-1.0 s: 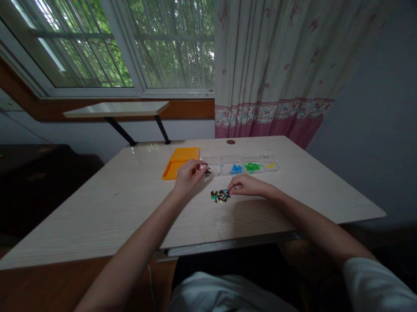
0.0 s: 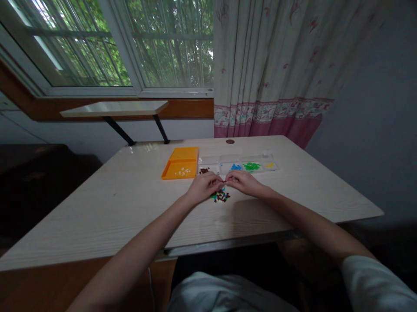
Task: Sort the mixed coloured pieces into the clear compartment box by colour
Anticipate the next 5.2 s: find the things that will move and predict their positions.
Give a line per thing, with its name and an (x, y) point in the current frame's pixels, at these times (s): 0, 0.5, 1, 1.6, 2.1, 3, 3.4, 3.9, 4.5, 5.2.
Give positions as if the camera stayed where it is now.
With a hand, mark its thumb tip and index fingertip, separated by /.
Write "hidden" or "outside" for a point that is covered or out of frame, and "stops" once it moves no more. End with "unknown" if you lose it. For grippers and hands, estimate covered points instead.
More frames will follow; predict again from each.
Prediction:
small brown piece: (224, 181) (224, 180) (223, 178) (223, 178) (223, 178) (201, 169) hidden hidden hidden hidden
small green piece: hidden hidden hidden hidden hidden hidden hidden (223, 189) (222, 183) (221, 181)
left hand: (222, 184)/(222, 183) (220, 182)/(221, 182) (220, 181)/(221, 180) (220, 181)/(220, 180) (220, 181)/(221, 180) (201, 170)/(200, 169) (211, 182)/(215, 183) (216, 190)/(222, 192) (220, 185)/(221, 185) (220, 184)/(219, 183)
right hand: (226, 184)/(226, 182) (226, 182)/(225, 181) (227, 181)/(226, 180) (227, 181)/(227, 180) (227, 181)/(226, 181) (230, 182)/(228, 183) (229, 187)/(225, 188) (227, 190)/(225, 190) (223, 185)/(222, 184) (222, 184)/(222, 184)

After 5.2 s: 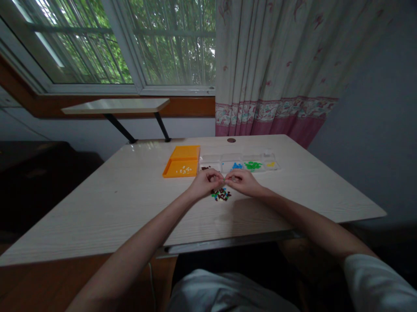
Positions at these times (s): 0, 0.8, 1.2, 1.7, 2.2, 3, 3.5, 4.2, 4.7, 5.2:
small green piece: (224, 179) (224, 175) (225, 175) (225, 176) (226, 177) (252, 161) hidden hidden hidden hidden
small brown piece: hidden hidden hidden hidden hidden (214, 191) (222, 173) (227, 173) (232, 170) (226, 175)
left hand: (223, 182)/(222, 181) (224, 177)/(223, 177) (224, 177)/(223, 177) (225, 178)/(223, 179) (225, 179)/(225, 179) (212, 193)/(218, 190) (223, 177)/(221, 178) (226, 175)/(225, 175) stops
right hand: (225, 182)/(225, 181) (226, 177)/(226, 176) (227, 178)/(226, 176) (228, 178)/(226, 178) (229, 179)/(226, 178) (255, 162)/(252, 163) (233, 178)/(229, 174) (231, 176)/(229, 174) (234, 174)/(233, 172) (229, 179)/(227, 176)

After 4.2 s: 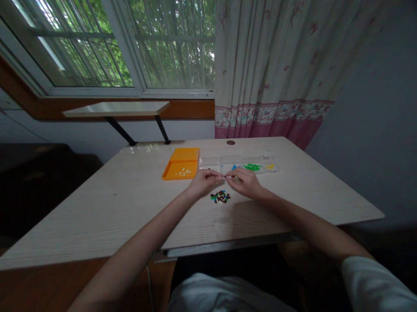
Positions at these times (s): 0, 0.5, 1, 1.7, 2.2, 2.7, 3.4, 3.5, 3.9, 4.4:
small brown piece: (224, 177) (229, 174) (224, 178) (209, 171) hidden hidden hidden hidden hidden hidden
small blue piece: hidden hidden hidden hidden (222, 186) (222, 183) (234, 169) (233, 169) hidden hidden
left hand: (223, 179)/(222, 179) (222, 181)/(222, 180) (222, 180)/(222, 179) (207, 174)/(207, 174) (219, 188)/(221, 189) (220, 185)/(221, 185) (216, 194)/(215, 197) (216, 194)/(214, 197) (221, 179)/(218, 184) (223, 178)/(220, 186)
right hand: (228, 179)/(226, 177) (231, 177)/(230, 175) (226, 183)/(224, 179) (228, 190)/(223, 191) (224, 188)/(223, 187) (224, 186)/(223, 184) (236, 171)/(234, 170) (236, 170)/(235, 169) (237, 167)/(235, 164) (224, 183)/(221, 179)

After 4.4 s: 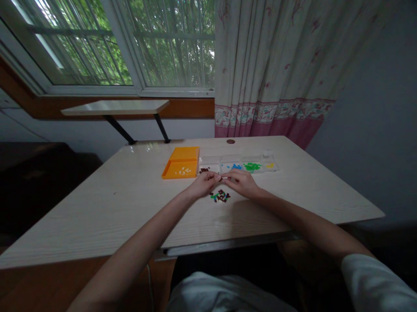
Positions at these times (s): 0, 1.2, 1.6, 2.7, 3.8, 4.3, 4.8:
small brown piece: (222, 178) (216, 166) (209, 163) hidden hidden hidden hidden
small brown piece: hidden hidden (220, 191) (222, 177) (206, 162) hidden hidden
small black piece: hidden hidden hidden hidden (228, 193) (226, 179) (224, 178)
left hand: (223, 177)/(220, 184) (214, 170)/(214, 168) (207, 166)/(206, 165) (220, 181)/(221, 179) (205, 165)/(203, 164) (215, 176)/(215, 174) (221, 181)/(222, 178)
right hand: (224, 182)/(221, 178) (223, 192)/(219, 190) (224, 192)/(222, 192) (223, 180)/(223, 180) (230, 194)/(230, 193) (227, 177)/(228, 181) (224, 180)/(224, 183)

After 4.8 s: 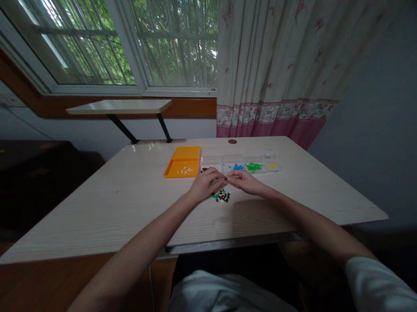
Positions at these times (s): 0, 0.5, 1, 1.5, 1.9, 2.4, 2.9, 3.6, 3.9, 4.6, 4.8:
small black piece: (226, 179) (216, 167) hidden hidden hidden hidden hidden hidden hidden hidden hidden
small dark brown piece: hidden (227, 192) (226, 182) (226, 178) (219, 170) (218, 168) (211, 163) hidden hidden hidden hidden
small dark piece: hidden hidden hidden hidden hidden hidden (224, 185) (226, 177) (225, 177) (219, 169) (218, 167)
left hand: (223, 181)/(224, 178) (215, 169)/(214, 167) (218, 175)/(218, 173) (224, 180)/(225, 177) (219, 173)/(219, 171) (218, 171)/(218, 168) (209, 166)/(209, 164) (222, 180)/(224, 178) (223, 180)/(224, 179) (216, 170)/(217, 169) (215, 168)/(215, 168)
right hand: (227, 180)/(226, 183) (229, 194)/(228, 194) (228, 183)/(227, 183) (227, 179)/(226, 178) (225, 186)/(222, 186) (226, 190)/(222, 189) (227, 186)/(225, 187) (227, 176)/(227, 180) (226, 177)/(226, 181) (227, 190)/(222, 191) (228, 190)/(223, 191)

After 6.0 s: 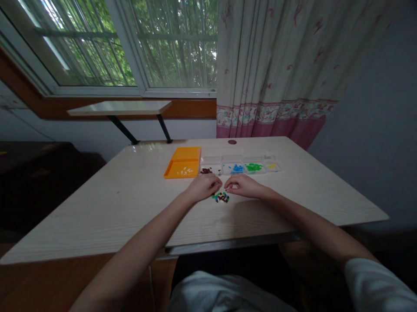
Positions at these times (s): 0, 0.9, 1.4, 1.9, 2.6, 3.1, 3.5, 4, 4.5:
small dark piece: (225, 188) (224, 183) (217, 169) (216, 167) hidden hidden hidden hidden hidden
small green piece: hidden hidden hidden hidden (227, 189) (226, 186) (226, 184) (225, 182) (235, 172)
left hand: (219, 185)/(221, 186) (222, 186)/(223, 185) (214, 172)/(215, 172) (213, 170)/(214, 170) (216, 177)/(216, 178) (223, 190)/(225, 188) (224, 188)/(224, 186) (224, 185)/(224, 183) (209, 196)/(214, 195)
right hand: (228, 191)/(225, 190) (225, 185)/(226, 184) (227, 193)/(223, 194) (228, 191)/(225, 192) (230, 189)/(228, 189) (230, 187)/(228, 187) (230, 185)/(227, 185) (228, 183)/(227, 182) (238, 173)/(235, 173)

